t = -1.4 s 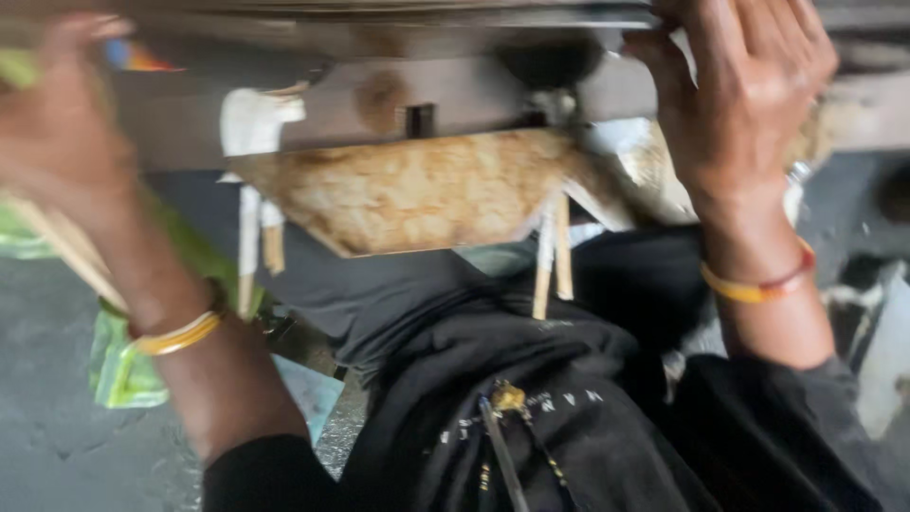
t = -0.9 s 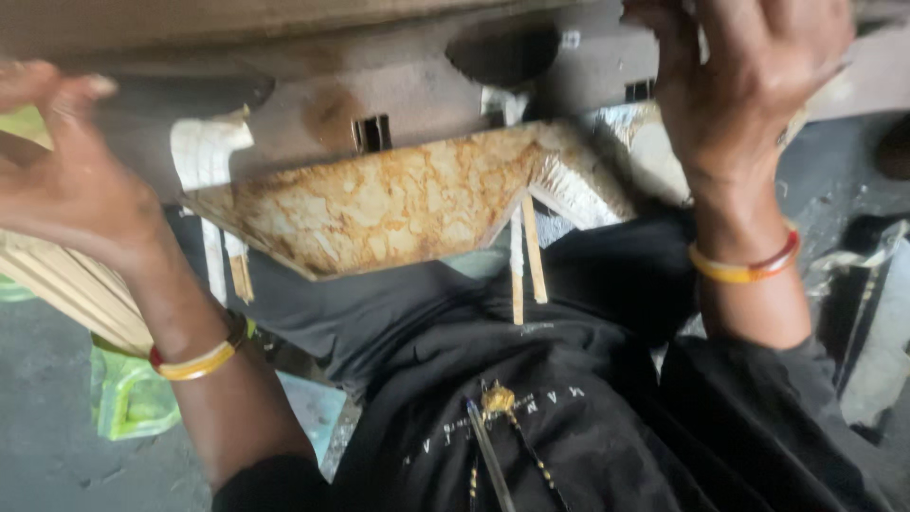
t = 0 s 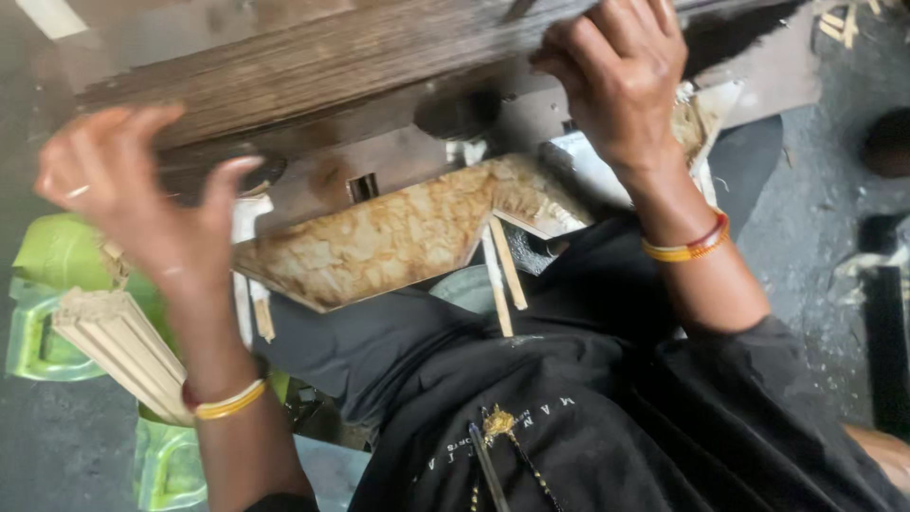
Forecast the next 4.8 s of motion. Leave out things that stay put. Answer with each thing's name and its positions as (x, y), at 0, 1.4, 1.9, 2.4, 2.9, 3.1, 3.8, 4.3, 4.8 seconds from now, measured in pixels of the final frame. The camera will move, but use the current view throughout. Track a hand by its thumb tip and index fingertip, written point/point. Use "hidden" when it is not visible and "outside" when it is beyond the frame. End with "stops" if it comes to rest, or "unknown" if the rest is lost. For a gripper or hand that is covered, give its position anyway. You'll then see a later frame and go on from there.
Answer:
thin dark steel lamination sheet: (427, 74) (450, 95) (446, 97) hidden hidden hidden hidden hidden hidden
left hand: (263, 149)/(193, 123) (331, 148)/(339, 52) (346, 146)/(356, 51) (352, 146)/(339, 81) unknown
right hand: (551, 66)/(569, 56) (612, 69)/outside (617, 19)/outside (617, 91)/(612, 74) (641, 71)/(650, 63) (636, 79)/(640, 71) (639, 80)/(632, 63) (634, 91)/(627, 68) (643, 62)/outside

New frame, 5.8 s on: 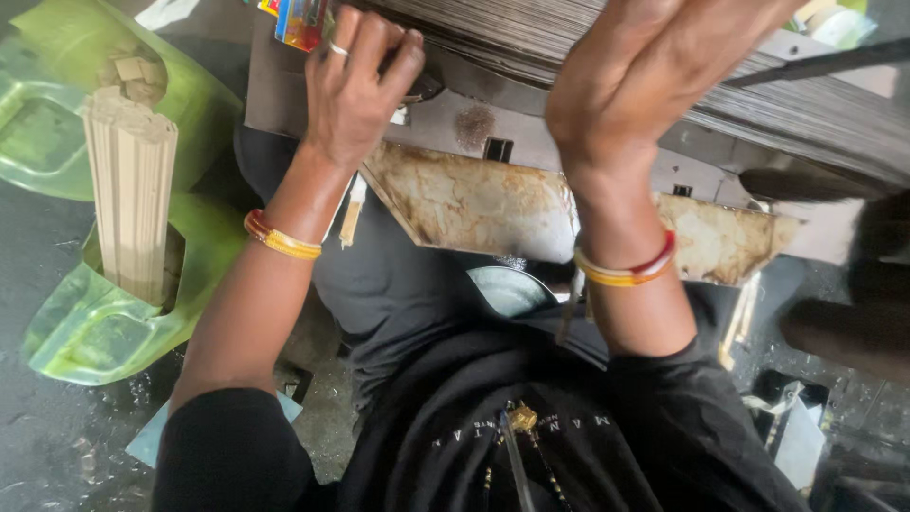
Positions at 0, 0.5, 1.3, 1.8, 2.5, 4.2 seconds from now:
rust-mottled steel lamination sheet: (566, 210) (566, 210) (581, 213) (607, 208) (582, 212) (672, 190)
left hand: (402, 47)/(411, 45) (391, 101)/(396, 63) (547, 266)/(563, 166) (556, 260)/(586, 159) (559, 265)/(570, 164) (535, 194)/(530, 179)

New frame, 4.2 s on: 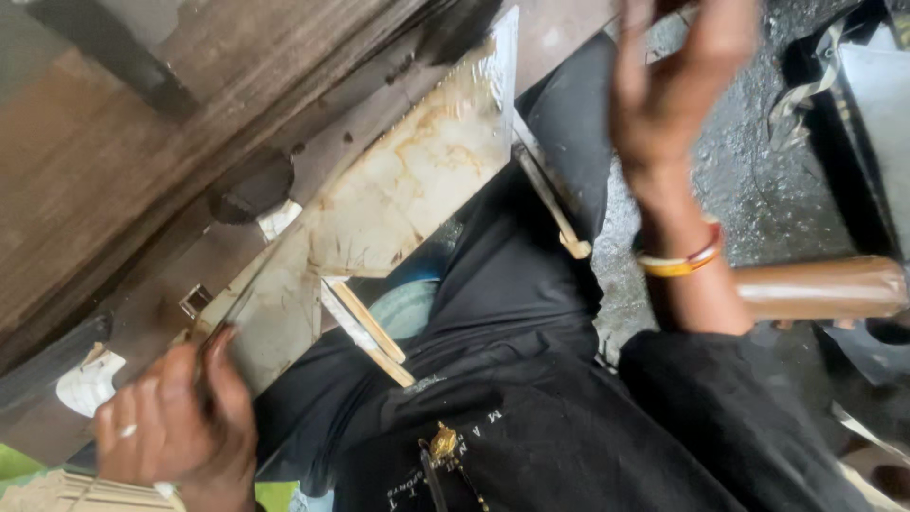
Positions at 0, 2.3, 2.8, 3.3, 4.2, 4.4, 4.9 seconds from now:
rust-mottled steel lamination sheet: (313, 206) (314, 149) (307, 117) (303, 115) (311, 108) (316, 112) (299, 115)
left hand: (223, 335)/(191, 345) (235, 218)/(205, 218) (246, 210)/(207, 201) (228, 223)/(184, 219) (260, 219)/(221, 207) (257, 209)/(227, 191) (234, 212)/(208, 187)

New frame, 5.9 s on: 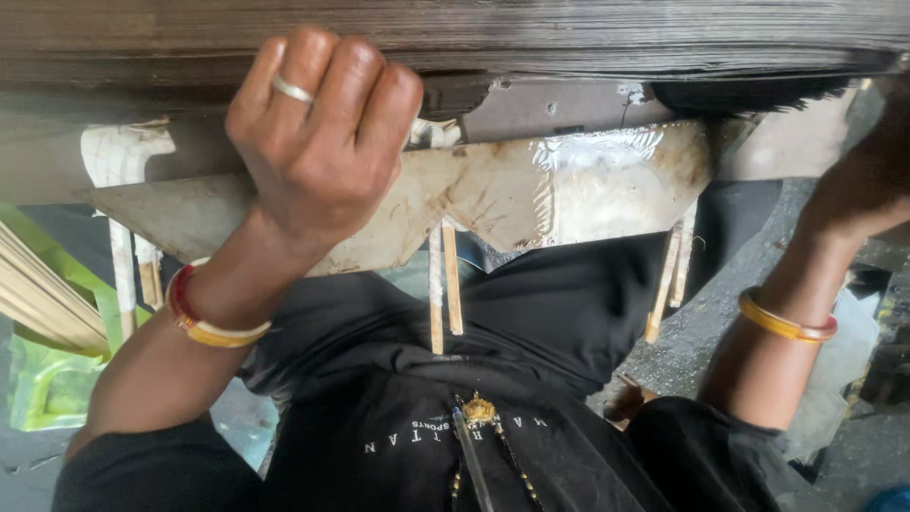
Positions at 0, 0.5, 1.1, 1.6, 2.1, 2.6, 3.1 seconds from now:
rust-mottled steel lamination sheet: (455, 68) (460, 58) (433, 58) (413, 86) (423, 121) hidden hidden
left hand: (372, 47)/(374, 77) (397, 72)/(384, 72) (207, 104)/(190, 89) (176, 114)/(169, 127) (184, 166)/(173, 166) (283, 152)/(272, 137) (415, 259)/(384, 143)
right hand: (898, 101)/(898, 70) outside (730, 102)/outside (682, 55)/(584, 86) (638, 95)/(567, 108) (587, 101)/(565, 38) (487, 254)/(514, 133)

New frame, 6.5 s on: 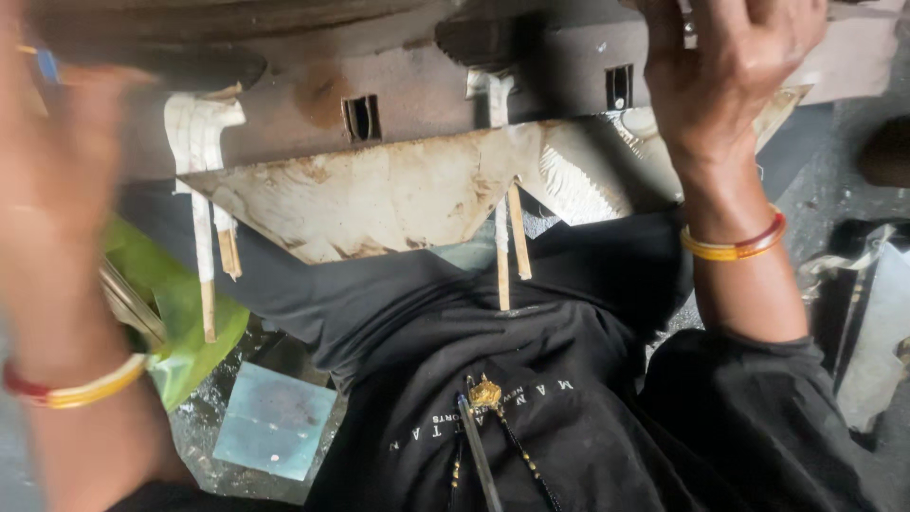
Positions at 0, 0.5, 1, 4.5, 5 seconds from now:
grey steel lamination sheet: (505, 156) (505, 156) (505, 156) outside outside
left hand: (159, 107)/(115, 53) (362, 36)/(351, 16) (276, 50)/outside (524, 36)/(487, 21) (503, 21)/(475, 12)
right hand: (659, 15)/outside (634, 26)/outside (670, 31)/outside unknown

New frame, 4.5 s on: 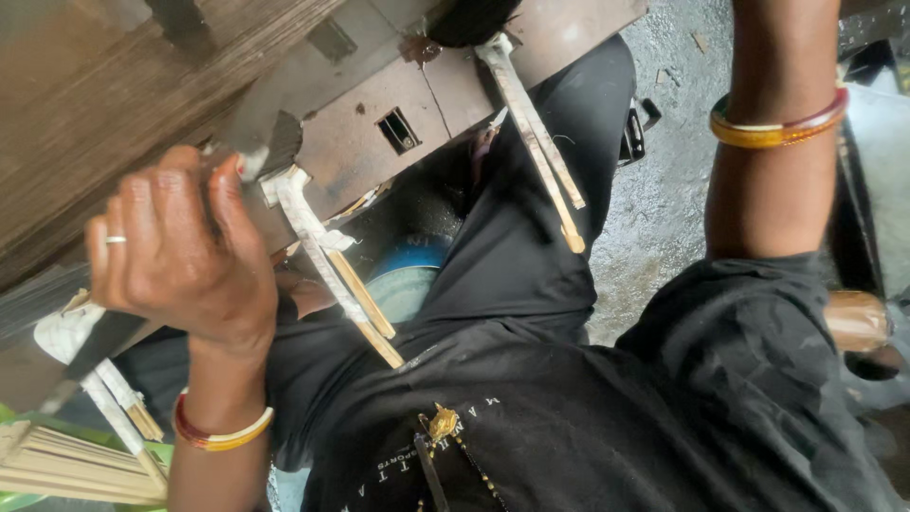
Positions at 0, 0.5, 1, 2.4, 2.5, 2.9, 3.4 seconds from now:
grey steel lamination sheet: (291, 78) (303, 61) (239, 95) (223, 145) (230, 143) (235, 143) hidden
left hand: (232, 167)/(198, 170) (213, 162)/(184, 168) (154, 167)/(127, 150) (88, 242)/(82, 261) (93, 252)/(94, 266) (103, 249)/(102, 261) (129, 195)/(74, 201)

